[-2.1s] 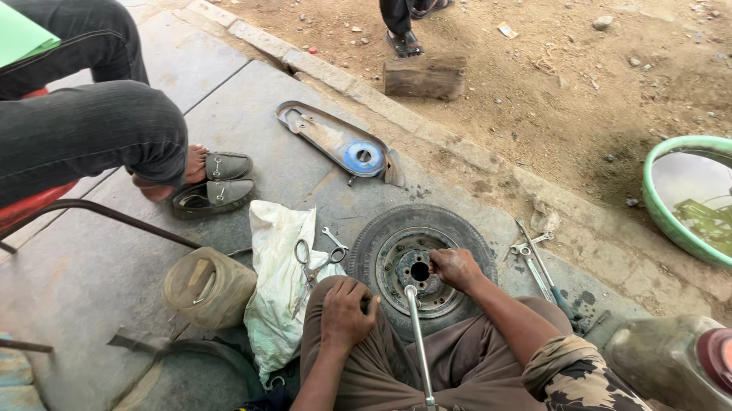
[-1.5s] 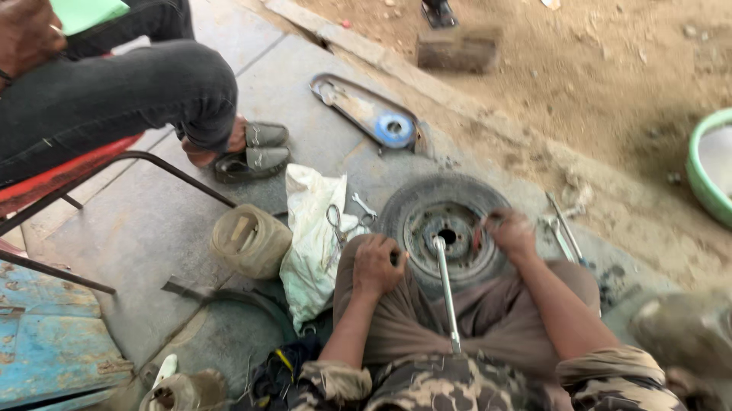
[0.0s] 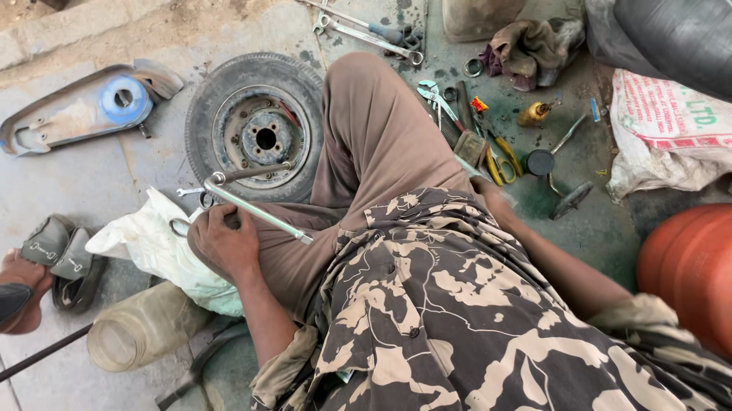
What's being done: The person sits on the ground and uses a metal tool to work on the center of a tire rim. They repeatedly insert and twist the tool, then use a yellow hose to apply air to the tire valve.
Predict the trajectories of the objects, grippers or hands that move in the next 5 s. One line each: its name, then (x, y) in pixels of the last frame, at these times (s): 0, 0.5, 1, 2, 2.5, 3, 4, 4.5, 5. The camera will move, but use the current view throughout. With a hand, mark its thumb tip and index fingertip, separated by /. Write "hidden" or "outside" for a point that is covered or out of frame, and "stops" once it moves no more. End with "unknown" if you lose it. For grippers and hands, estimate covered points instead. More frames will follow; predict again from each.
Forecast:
yellow air hose with brass nozzle: hidden (484, 129) (491, 75) (345, 100) (315, 98) (324, 105) stops
left hand: (243, 207)/(233, 210) (225, 200)/(217, 202) (282, 139)/(279, 129) (282, 91)/(290, 97) (299, 121)/(302, 127) (305, 145)/(293, 124) (303, 135)/(285, 125) stops
right hand: (471, 194)/(467, 179) (479, 143)/(485, 129) (486, 99)/(500, 70) (343, 117)/(346, 92) (312, 98)/(327, 90) (322, 106)/(336, 97) (320, 113)/(334, 107) stops

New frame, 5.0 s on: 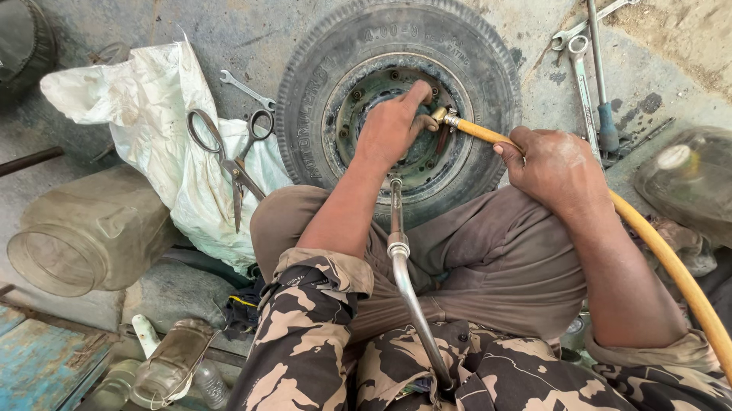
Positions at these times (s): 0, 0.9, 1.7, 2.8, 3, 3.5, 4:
yellow air hose with brass nozzle: (501, 140) (501, 140) (498, 146) (490, 143) (492, 142) (491, 128) (595, 114)
left hand: (434, 124)/(423, 97) (436, 121)/(422, 94) (433, 120)/(419, 94) (425, 114)/(413, 88) (425, 114)/(414, 90) (427, 107)/(412, 77) (421, 104)/(416, 77)
right hand: (498, 145)/(517, 147) (495, 147)/(515, 147) (494, 152)/(513, 150) (486, 149)/(505, 146) (488, 147)/(503, 144) (492, 134)/(506, 129) (590, 135)/(610, 137)

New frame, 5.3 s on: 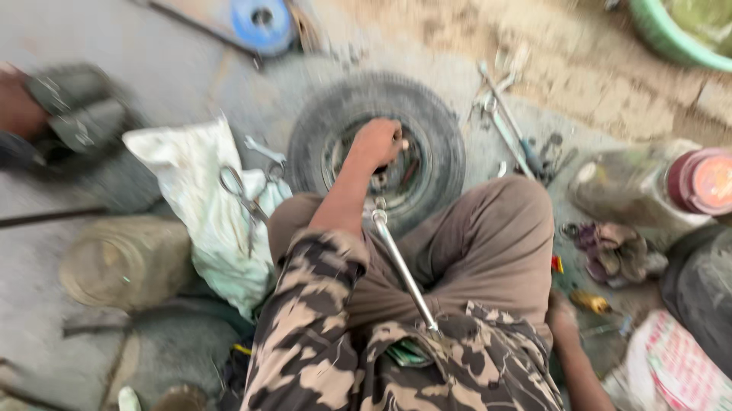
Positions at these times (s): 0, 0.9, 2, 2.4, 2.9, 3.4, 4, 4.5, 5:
L-shaped metal socket wrench: (393, 251) (366, 225) (404, 190) (423, 177) (405, 195) (405, 218) (400, 198) (401, 112) (390, 85)
left hand: (407, 141)/(398, 135) (365, 180)/(354, 199) (396, 156)/(383, 165) (407, 167)/(388, 183) (413, 185)/(396, 179) (396, 187)/(371, 192) (402, 187)/(386, 198) (395, 100)/(391, 107) (378, 94)/(376, 85)
right hand: (535, 289)/(538, 282) (371, 267)/(375, 249) (453, 248)/(448, 219) (478, 177)/(475, 177) (446, 237)/(460, 231) (437, 253)/(454, 260) (435, 223)/(453, 218) (454, 121)/(465, 124) (432, 98)/(442, 81)

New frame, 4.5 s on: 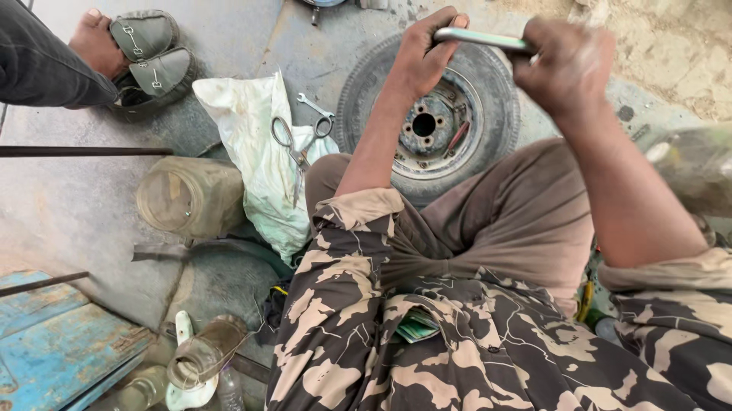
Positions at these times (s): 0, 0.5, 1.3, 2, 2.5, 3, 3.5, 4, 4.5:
L-shaped metal socket wrench: (469, 37) (461, 10) (441, 45) (448, 35) (462, 27) (442, 32) (418, 37) (412, 34) (408, 43)
left hand: (464, 25)/(458, 36) (446, 26)/(445, 18) (444, 18)/(422, 38) (439, 26)/(445, 28) unknown
right hand: (522, 47)/(534, 51) (504, 17)/(516, 3) (467, 126)/(503, 110) (469, 92)/(486, 95) (482, 66)/(503, 61) (472, 60)/(480, 41) (436, 50)/(468, 43) (422, 45)/(453, 40) (439, 49)/(481, 34)

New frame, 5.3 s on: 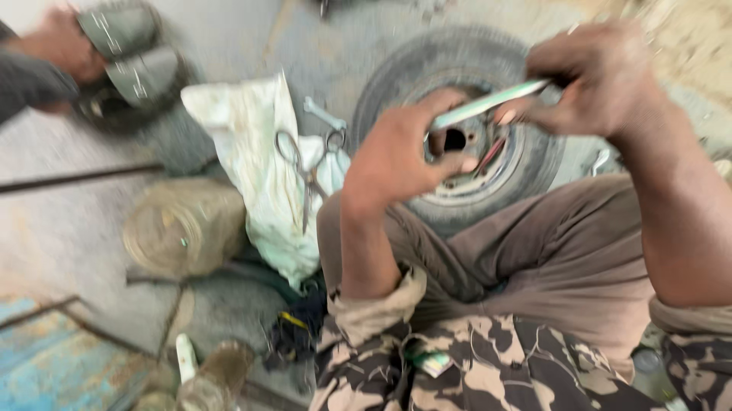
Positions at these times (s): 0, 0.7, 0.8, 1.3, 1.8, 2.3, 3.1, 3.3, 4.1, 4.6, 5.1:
L-shaped metal socket wrench: (469, 111) (446, 141) (450, 141) (455, 153) (546, 104) (563, 131) (515, 110) (507, 100) (536, 107) (602, 208) (645, 210)
left hand: (468, 151)/(456, 105) (455, 100)/(433, 116) (450, 99)/(429, 116) (416, 184)/(387, 148) (411, 209)/(390, 202) (413, 207)/(394, 200) (540, 71)/(527, 79) (529, 56)/(516, 67) (531, 63)/(522, 53) (508, 183)/(503, 148) (457, 133)/(449, 133)
right hand: (504, 116)/(540, 84) (494, 154)/(516, 144) (492, 154)/(517, 144) (481, 179)/(517, 161) (596, 146)/(629, 150) (609, 148)/(653, 141) (530, 166)/(554, 189) (524, 147)/(546, 178) (576, 199)/(571, 180) (624, 273)/(629, 247) (663, 294)/(673, 270)

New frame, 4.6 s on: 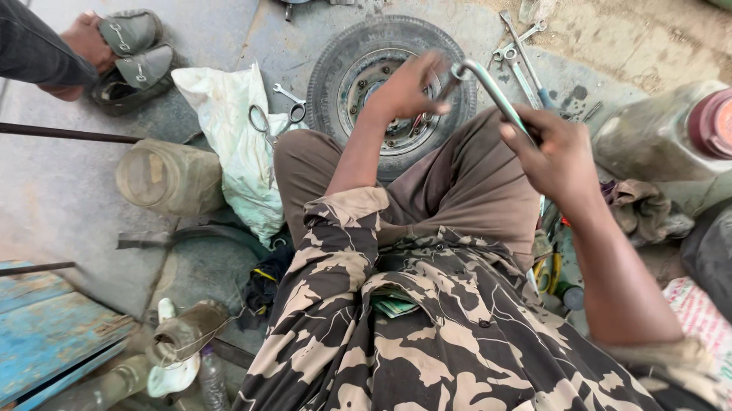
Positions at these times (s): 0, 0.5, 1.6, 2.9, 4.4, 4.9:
L-shaped metal socket wrench: (483, 78) (513, 75) (451, 71) (415, 108) (388, 104) (363, 62)
left hand: (442, 105)/(436, 76) (412, 85)/(406, 87) (474, 28)/(468, 38) (422, 76)/(416, 86) (387, 90)/(382, 94) (366, 67)/(365, 73)
right hand: (505, 129)/(511, 113) (532, 140)/(540, 122) (441, 109)/(458, 142) (447, 148)/(447, 126) (428, 96)/(450, 99) unknown

